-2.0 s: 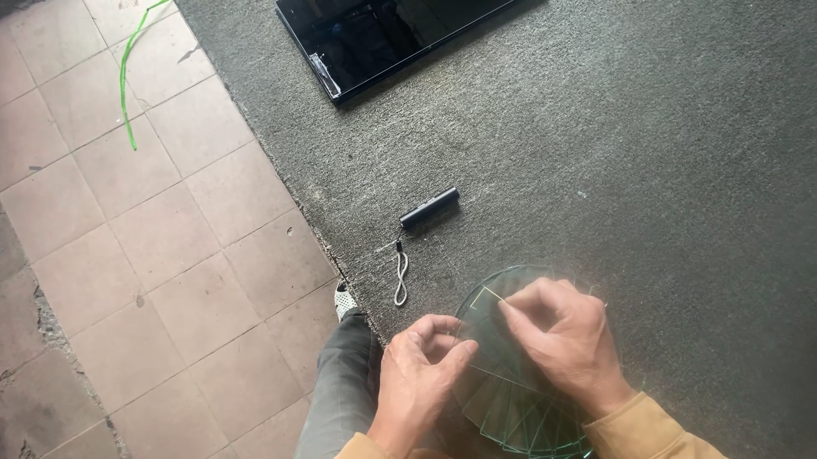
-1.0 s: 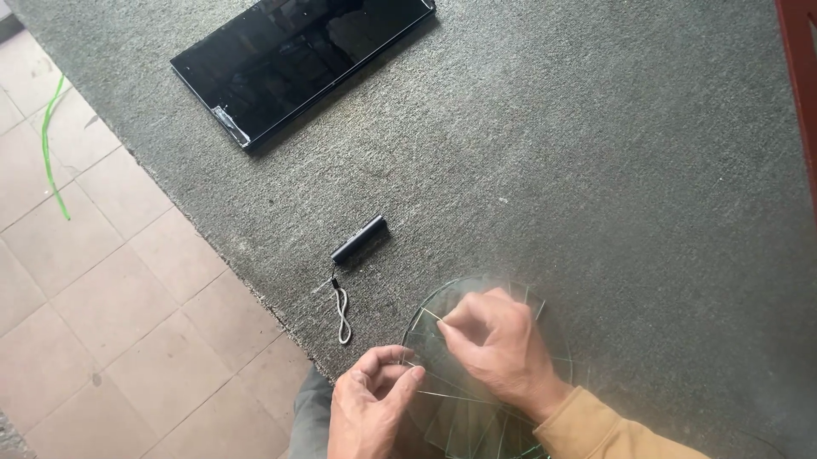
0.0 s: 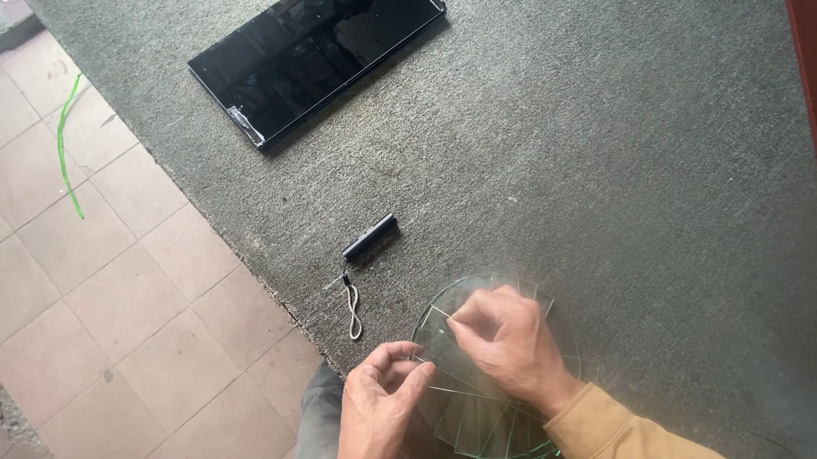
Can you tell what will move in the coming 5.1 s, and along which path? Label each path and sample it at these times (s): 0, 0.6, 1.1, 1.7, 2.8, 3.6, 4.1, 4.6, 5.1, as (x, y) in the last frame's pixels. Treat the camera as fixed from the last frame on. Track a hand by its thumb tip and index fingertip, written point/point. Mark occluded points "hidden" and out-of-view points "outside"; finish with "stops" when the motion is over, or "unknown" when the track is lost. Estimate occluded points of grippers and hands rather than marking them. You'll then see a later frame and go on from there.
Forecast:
small L-shaped stick: (435, 309) (610, 388) (571, 442) (566, 439) (563, 439) (568, 450) (561, 458) outside (572, 448)
left hand: (431, 368)/(423, 354) (420, 384)/(379, 354) outside/(557, 412) outside/(553, 411) outside/(553, 411) outside/(556, 427) unknown
right hand: (452, 324)/(461, 331) (634, 419)/(632, 424) outside (585, 455)/outside (583, 457)/outside outside unknown

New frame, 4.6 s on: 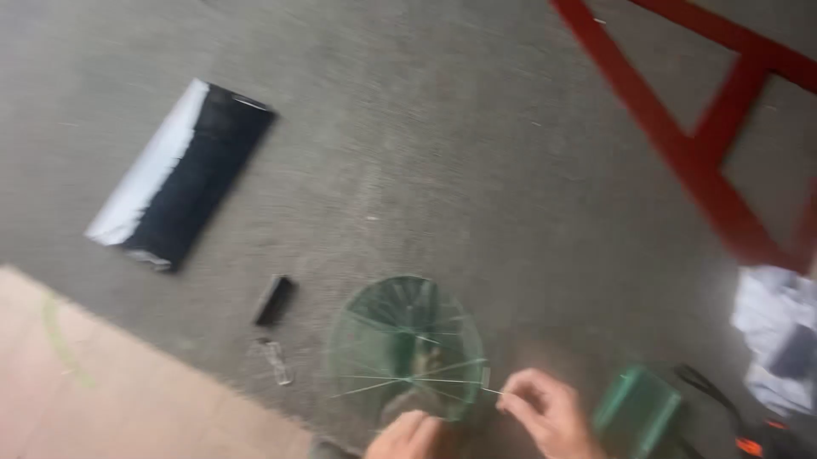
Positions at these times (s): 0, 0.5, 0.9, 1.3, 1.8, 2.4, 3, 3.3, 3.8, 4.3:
small L-shaped stick: (486, 389) (476, 365) (476, 364) (474, 363) (473, 362) (473, 362) (414, 314) (302, 310) (301, 319) (296, 317)
left hand: (446, 418)/(445, 450) (456, 418)/(450, 374) (458, 424)/(465, 375) (466, 415)/(466, 373) (465, 420)/(468, 375) (466, 423)/(469, 374) (360, 404)/(335, 401) (341, 388)/(314, 371) (330, 367)/(314, 348) (342, 364)/(322, 345)
right hand: (502, 397)/(506, 402) (491, 373)/(493, 379) (490, 373)/(492, 379) (488, 373)/(491, 379) (487, 371)/(490, 377) (488, 371)/(491, 376) (443, 320)/(443, 323) (329, 309)/(331, 309) (325, 320)/(333, 323) (322, 319)/(326, 323)

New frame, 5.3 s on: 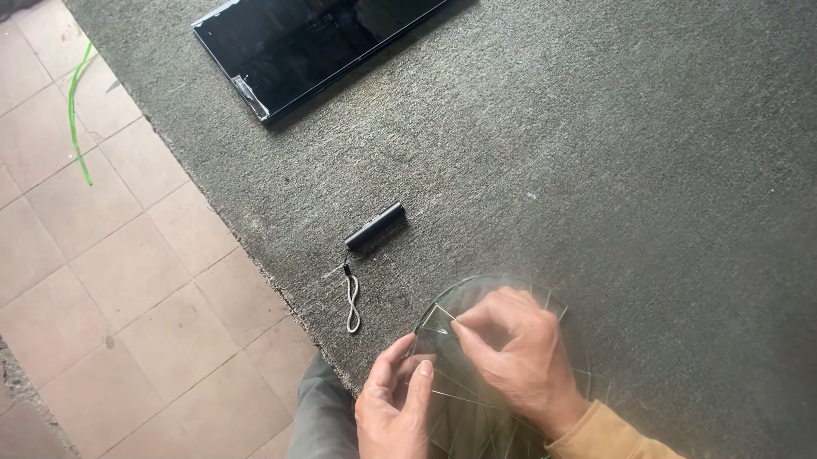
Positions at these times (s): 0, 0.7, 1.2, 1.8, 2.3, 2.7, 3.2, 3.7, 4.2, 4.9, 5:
small L-shaped stick: (439, 307) (442, 304) (646, 332) (626, 401) stops
clear rectangular glass strip: (502, 379) (505, 377) (510, 375) (511, 375) (493, 384) (494, 369) (493, 371) (490, 368) (486, 368) stops
left hand: (428, 365)/(412, 336) (438, 371)/(416, 336) (419, 362)/(402, 333) (434, 350)/(425, 337) (438, 357)/(426, 350) (438, 351)/(431, 341) (443, 354)/(437, 350) (438, 351)/(433, 348) (436, 350)/(430, 349) stops
right hand: (456, 324)/(461, 335) (461, 321)/(465, 332) (676, 346)/(677, 352) (619, 428)/(614, 422) (589, 419)/(579, 431) (584, 412)/(576, 420) (582, 413)/(579, 424) (578, 411)/(578, 429) (575, 410)/(574, 431) stops

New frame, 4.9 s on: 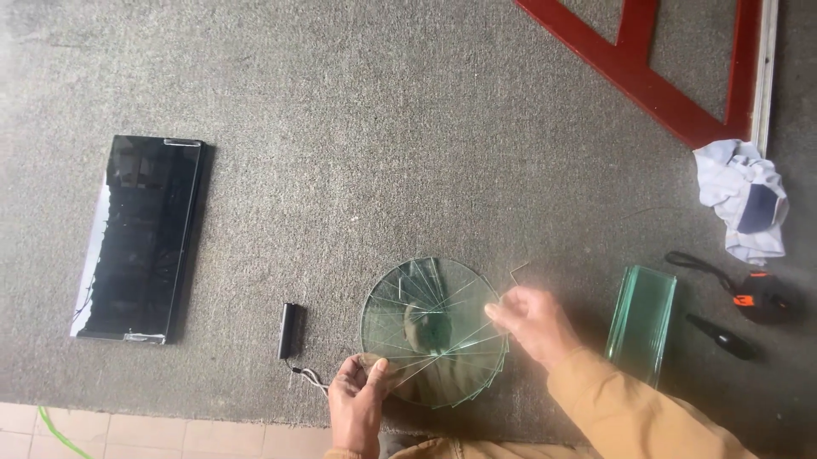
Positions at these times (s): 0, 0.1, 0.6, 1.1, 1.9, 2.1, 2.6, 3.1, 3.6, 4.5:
left hand: (383, 359)/(383, 361) (385, 360)/(383, 362) (386, 359)/(381, 361) (392, 380)/(374, 363) (399, 380)/(380, 367) (392, 376)/(380, 368) (392, 369)/(385, 362) (370, 403)/(365, 398) (371, 399)/(353, 395) (380, 373)/(361, 371)
right hand: (488, 307)/(501, 320) (488, 309)/(500, 321) (489, 312)/(498, 315) (518, 289)/(526, 292) (529, 285)/(530, 293) (521, 288)/(527, 285) (522, 283)/(527, 292) (521, 281)/(526, 294) (519, 281)/(527, 295) (519, 277)/(522, 286)

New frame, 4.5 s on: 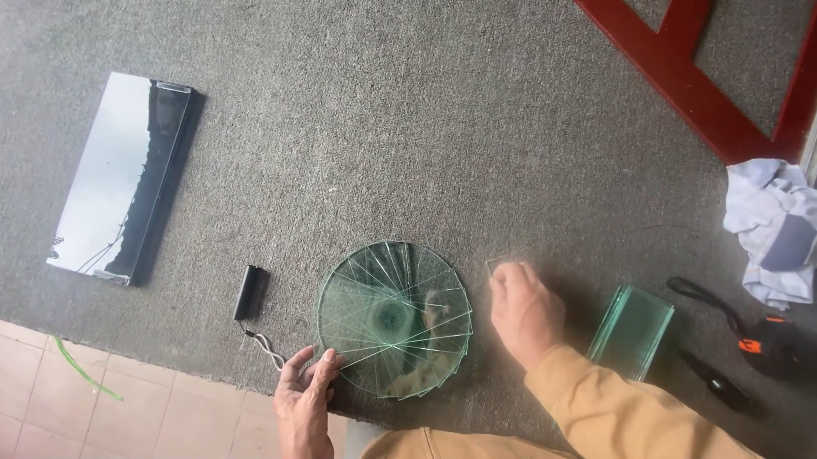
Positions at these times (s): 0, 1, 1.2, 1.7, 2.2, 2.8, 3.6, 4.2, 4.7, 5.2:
small L-shaped stick: (489, 263) (481, 254) (477, 255) (482, 294) (487, 339) (473, 339) (473, 338) (479, 355) (471, 351) (473, 337)
left hand: (330, 353)/(316, 348) (421, 400)/(414, 385) (421, 402)/(415, 393) (418, 406)/(415, 400) (464, 391)/(461, 355) (455, 371)/(462, 345) (466, 340)/(457, 349) (469, 354)/(472, 358) (472, 350)/(479, 359) (470, 347)/(450, 360)
right hand: (498, 280)/(499, 289) (488, 269)/(490, 285) (499, 277)/(496, 288) (494, 274)/(493, 283) (505, 334)/(499, 341) (490, 338)/(491, 340) (488, 336)/(490, 339) (498, 358)/(494, 349) (490, 352)/(496, 361) (491, 336)/(495, 342)

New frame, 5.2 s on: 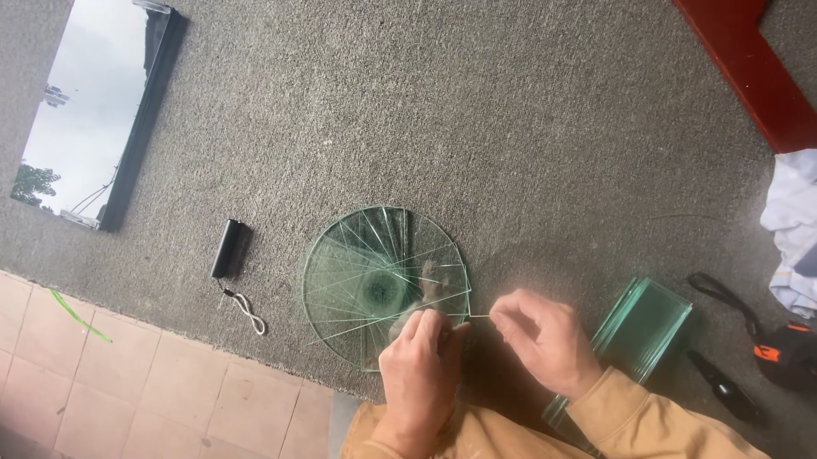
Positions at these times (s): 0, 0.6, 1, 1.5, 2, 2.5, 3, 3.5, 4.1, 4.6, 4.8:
small L-shaped stick: (472, 316) (474, 317) (473, 314) (472, 314) (473, 313) (473, 315) (473, 315) (473, 314) (474, 312) (433, 303) (368, 333)
left hand: (467, 324)/(443, 336) (467, 320)/(443, 334) (465, 313)/(441, 330) (465, 314)/(443, 330) (464, 316)/(446, 323) (463, 316)/(447, 323) (463, 316)/(446, 323) (459, 317)/(446, 325) (466, 316)/(448, 318) (421, 344)/(408, 349) (362, 332)/(378, 346)
right hand: (492, 316)/(494, 322) (491, 320)/(494, 326) (490, 318)/(493, 323) (490, 316)/(493, 322) (489, 317)/(493, 321) (490, 318)/(494, 324) (490, 318)/(494, 322) (491, 315)/(493, 320) (491, 313)/(495, 318) (455, 301)/(458, 304) (381, 326)/(389, 332)

